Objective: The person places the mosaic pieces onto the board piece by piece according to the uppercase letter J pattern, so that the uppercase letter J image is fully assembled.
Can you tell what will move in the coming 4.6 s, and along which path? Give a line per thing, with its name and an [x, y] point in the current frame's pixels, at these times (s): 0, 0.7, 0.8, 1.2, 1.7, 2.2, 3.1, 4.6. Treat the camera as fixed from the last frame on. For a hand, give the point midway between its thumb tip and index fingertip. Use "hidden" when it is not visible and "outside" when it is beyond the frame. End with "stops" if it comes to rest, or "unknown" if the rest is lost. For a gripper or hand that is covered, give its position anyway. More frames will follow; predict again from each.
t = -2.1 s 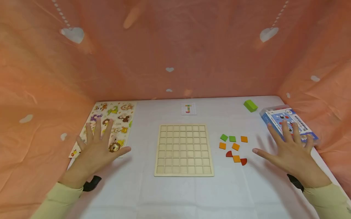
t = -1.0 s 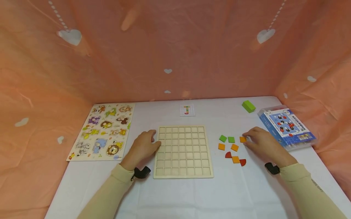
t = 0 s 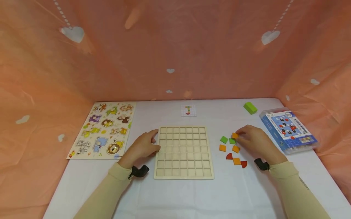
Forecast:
orange square tile: [235, 136] [181, 132] [180, 132] [176, 135] stops
right hand: [233, 137] [180, 133] [178, 134] [175, 136] [174, 136] [174, 136] [174, 136] [229, 137]

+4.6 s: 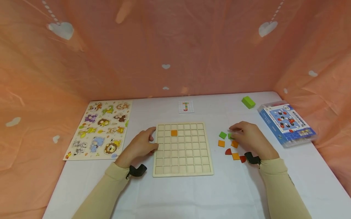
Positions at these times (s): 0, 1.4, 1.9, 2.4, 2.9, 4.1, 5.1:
orange square tile: [235, 144] [235, 144] [225, 138] [191, 129] [187, 132] stops
right hand: [228, 133] [234, 146] [223, 139] [191, 131] [187, 134] [188, 133] [204, 129]

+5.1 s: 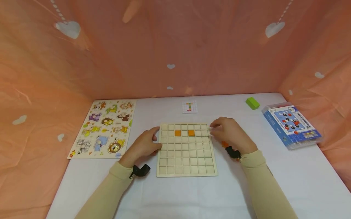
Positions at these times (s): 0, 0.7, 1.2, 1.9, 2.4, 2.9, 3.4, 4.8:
green square tile: [236, 137] [236, 137] [236, 137] [233, 133] [198, 128] [185, 132] stops
right hand: [208, 130] [234, 136] [234, 138] [230, 136] [197, 131] [184, 133] stops

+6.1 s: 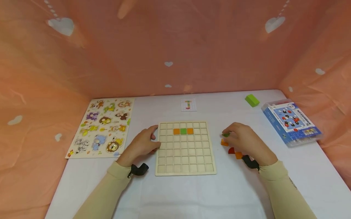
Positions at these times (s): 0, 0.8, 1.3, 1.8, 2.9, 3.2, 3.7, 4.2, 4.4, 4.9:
orange square tile: [224, 142] [225, 142] [210, 137] [186, 136] [184, 138] stops
right hand: [221, 137] [224, 144] [209, 138] [185, 137] stops

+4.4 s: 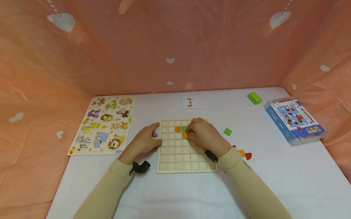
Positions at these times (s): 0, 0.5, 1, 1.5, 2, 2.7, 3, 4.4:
green square tile: [228, 132] [228, 132] [228, 132] [228, 131] [228, 131] [223, 131] [208, 129] [186, 142]
right hand: [186, 136] [186, 135] [197, 131] [226, 131] [229, 133] [224, 132] [210, 131] [187, 143]

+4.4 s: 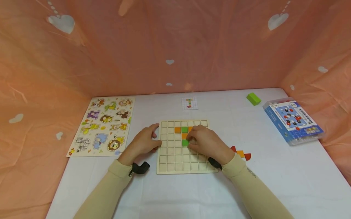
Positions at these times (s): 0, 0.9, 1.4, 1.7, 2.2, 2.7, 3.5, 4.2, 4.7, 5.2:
orange square tile: [241, 153] [241, 153] [241, 153] [241, 153] [241, 153] [241, 154] [208, 144] [186, 149] stops
right hand: [187, 144] [187, 144] [194, 138] [213, 136] [237, 152] [239, 156] [208, 145] [186, 151] stops

